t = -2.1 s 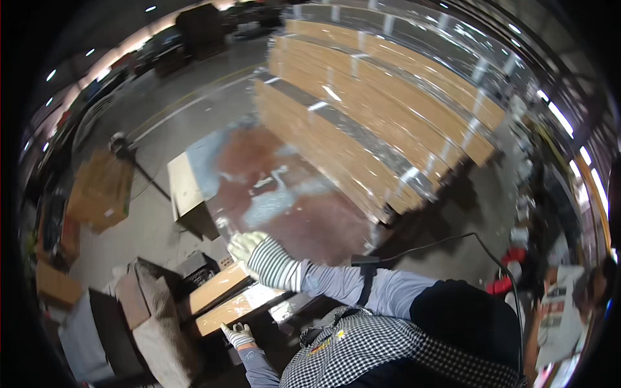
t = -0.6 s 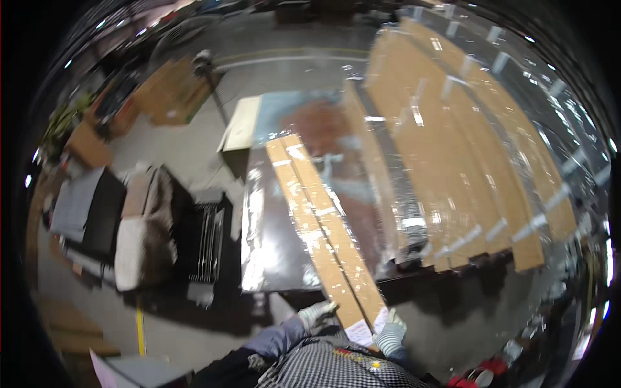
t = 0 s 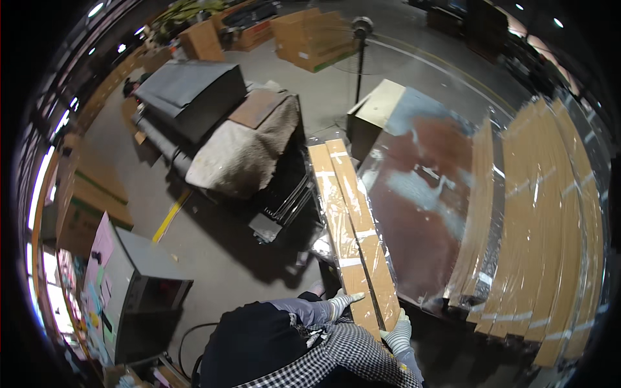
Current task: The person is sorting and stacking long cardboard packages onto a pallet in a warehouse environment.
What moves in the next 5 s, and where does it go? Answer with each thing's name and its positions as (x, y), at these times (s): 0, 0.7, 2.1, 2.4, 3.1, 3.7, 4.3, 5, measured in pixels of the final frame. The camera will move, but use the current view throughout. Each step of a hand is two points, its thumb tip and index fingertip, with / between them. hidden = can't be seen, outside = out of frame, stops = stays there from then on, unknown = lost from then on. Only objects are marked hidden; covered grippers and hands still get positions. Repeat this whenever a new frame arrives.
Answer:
long plastic-wrapped tan package: (345, 247) (312, 230) hidden hidden hidden hidden hidden hidden
long plastic-wrapped tan package: (367, 236) (323, 210) hidden hidden hidden hidden hidden hidden
long plastic-wrapped tan package: hidden hidden (551, 235) (547, 225) (395, 211) (360, 238) (316, 235) (325, 220)
long plastic-wrapped tan package: hidden hidden (593, 256) (583, 243) (415, 209) (382, 233) (332, 217) (355, 198)
left hand: (364, 295)/(362, 289) (302, 220)/(298, 222) (555, 245)/(547, 252) (537, 225)/(543, 237) (370, 271)/(380, 277) (369, 290)/(367, 288) (317, 232)/(304, 241) (296, 201)/(312, 200)
right hand: (378, 331)/(401, 311) (350, 251)/(360, 218) unknown

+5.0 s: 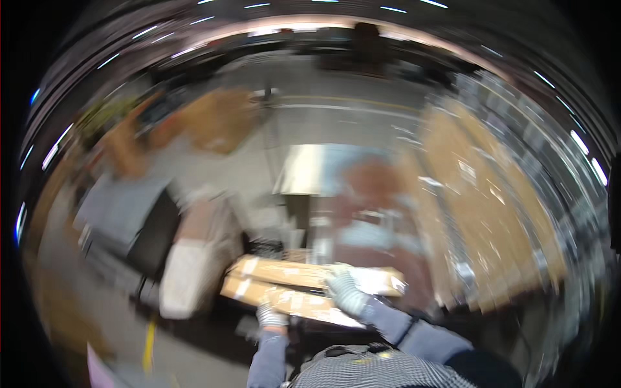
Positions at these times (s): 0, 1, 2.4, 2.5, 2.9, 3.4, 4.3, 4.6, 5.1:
long plastic-wrapped tan package: hidden (524, 216) (337, 306) (323, 317) (294, 331) (276, 321) (299, 300) (289, 294) (296, 297)
long plastic-wrapped tan package: hidden (548, 203) (348, 288) (339, 295) (313, 303) (290, 289) (318, 269) (309, 253) (297, 269)
long plastic-wrapped tan package: hidden hidden hidden hidden hidden hidden hidden (466, 197) (479, 207)
left hand: (262, 299)/(275, 292) (488, 220)/(477, 214) (371, 340)/(364, 333) (364, 341)/(357, 334) (307, 322)/(297, 330) (294, 308)/(285, 317) (253, 302)/(265, 295) (268, 288)/(284, 287) (451, 263)/(447, 268)
right hand: (322, 293)/(317, 277) (560, 260)/(563, 258) (398, 354)/(407, 324) (398, 358)/(404, 328) (357, 328)/(349, 297) (340, 316)/(332, 284) (307, 286)/(300, 268) (369, 255)/(377, 233) (505, 262)/(513, 257)

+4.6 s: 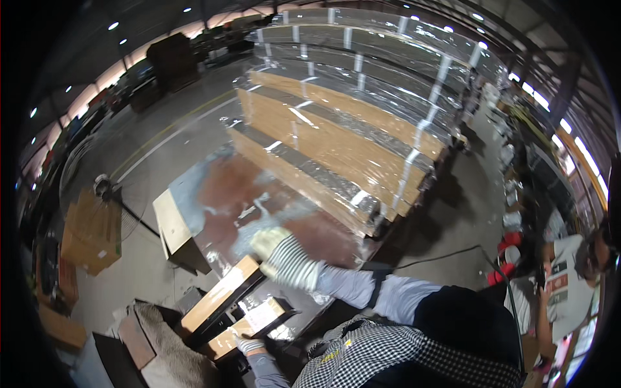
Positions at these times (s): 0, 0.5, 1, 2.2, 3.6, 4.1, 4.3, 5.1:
long plastic-wrapped tan package: (221, 296) (223, 316) hidden hidden hidden hidden hidden hidden
long plastic-wrapped tan package: (325, 144) (347, 142) (342, 156) (276, 337) (242, 341) (261, 318) (261, 318) hidden
long plastic-wrapped tan package: (354, 109) (354, 109) (347, 138) (273, 306) (209, 311) (262, 282) (262, 282) hidden
long plastic-wrapped tan package: (296, 177) (296, 177) (296, 177) (296, 177) (296, 177) (309, 178) (295, 195) (289, 238)
long plastic-wrapped tan package: hidden hidden hidden (328, 154) (328, 154) (328, 154) (328, 154) (299, 195)
left hand: (232, 333)/(243, 321) (357, 209)/(359, 212) (334, 188)/(345, 180) (335, 311)/(333, 316) (225, 349)/(232, 339) (313, 274)/(320, 278) (334, 239)/(340, 239) (335, 282)/(345, 271)
right hand: (268, 263)/(260, 238) (413, 172)/(419, 162) (403, 170)/(399, 160) (374, 297)/(352, 272) (232, 311)/(220, 302) (363, 213)/(368, 185) (356, 237)/(360, 215) (364, 260)/(367, 233)

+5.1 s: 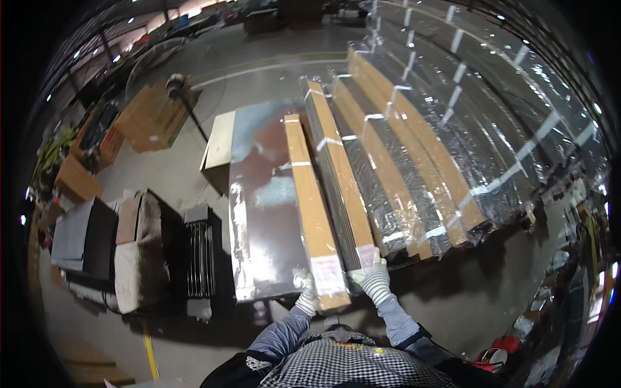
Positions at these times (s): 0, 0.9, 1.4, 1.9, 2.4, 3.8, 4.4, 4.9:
long plastic-wrapped tan package: (310, 209) (262, 271) (248, 279) (243, 268) (237, 272) hidden hidden hidden
long plastic-wrapped tan package: (340, 175) (271, 253) (242, 259) (238, 248) (223, 242) hidden hidden hidden
long plastic-wrapped tan package: hidden hidden hidden hidden hidden (329, 180) (298, 226) (298, 228)
long plastic-wrapped tan package: hidden hidden hidden hidden hidden (386, 163) (318, 201) (317, 203)
left hand: (317, 273)/(334, 271) (307, 293)/(311, 293) (235, 280)/(246, 275) (227, 273)/(239, 269) (212, 268)/(223, 257) (326, 246)/(328, 241) (336, 281)/(338, 283) (335, 283)/(338, 283)
right hand: (359, 273)/(380, 250) (350, 306)/(347, 273) (277, 279)/(266, 247) (271, 271)/(259, 240) (234, 251)/(225, 229) (407, 239)/(418, 211) (355, 282)/(372, 254) (354, 282)/(366, 261)

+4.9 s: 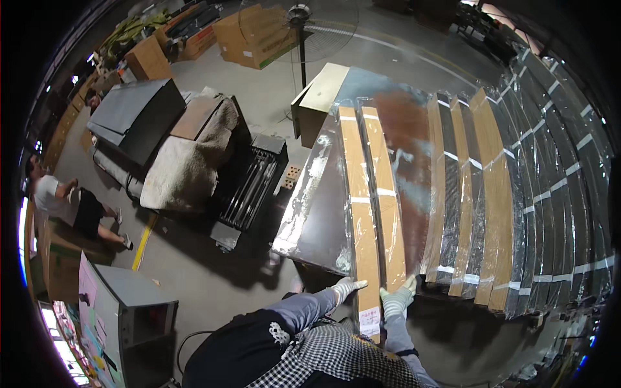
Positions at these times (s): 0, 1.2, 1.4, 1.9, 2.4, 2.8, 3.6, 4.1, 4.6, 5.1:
long plastic-wrapped tan package: (362, 213) (268, 218) (267, 213) (265, 214) (260, 202) (258, 202) hidden hidden hidden hidden
long plastic-wrapped tan package: (388, 199) (288, 193) (282, 190) (285, 189) (284, 163) (267, 165) hidden hidden hidden hidden
long plastic-wrapped tan package: hidden hidden hidden hidden hidden hidden (449, 205) (375, 186) (361, 195) (348, 209)
long plastic-wrapped tan package: hidden hidden hidden hidden hidden hidden (479, 203) (448, 175) (387, 193) (369, 204)
left hand: (367, 283)/(367, 283) (277, 224)/(268, 231) (275, 220)/(265, 224) (266, 216)/(262, 223) (236, 200)/(231, 209) (283, 213)/(291, 215) (416, 243)/(421, 244) (356, 260)/(351, 250) (349, 281)/(355, 283) (362, 293)/(362, 289)
right hand: (382, 291)/(404, 279) (322, 245)/(331, 208) (315, 239)/(321, 202) (309, 233)/(317, 198) (286, 178)/(283, 152) (356, 199)/(369, 175) (445, 266)/(463, 255) (452, 264)/(470, 253) (375, 300)/(386, 288) (377, 297)/(399, 275)

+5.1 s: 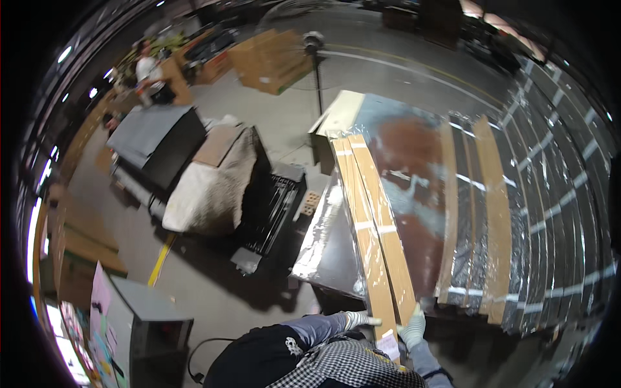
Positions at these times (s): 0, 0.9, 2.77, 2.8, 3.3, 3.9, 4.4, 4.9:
long plastic-wrapped tan package: (367, 238) (291, 244) hidden hidden hidden hidden hidden hidden
long plastic-wrapped tan package: (388, 233) (300, 226) hidden hidden hidden hidden hidden hidden
long plastic-wrapped tan package: hidden hidden (432, 235) (412, 229) (410, 228) (384, 236) (381, 237) (290, 266)
long plastic-wrapped tan package: hidden hidden (492, 226) (471, 216) (460, 214) (406, 226) (402, 228) (302, 250)
left hand: (378, 321)/(378, 316) (288, 245)/(283, 248) (404, 316)/(397, 316) (403, 316)/(392, 313) (399, 321)/(403, 317) (386, 309)/(387, 307) (383, 320)/(385, 314) (323, 285)/(320, 284)
right hand: (392, 324)/(415, 303) (343, 270)/(347, 236) (476, 297)/(484, 295) (469, 297)/(481, 293) (435, 315)/(453, 298) (401, 305)/(425, 284) (393, 318)/(420, 296) (368, 318)/(374, 286)

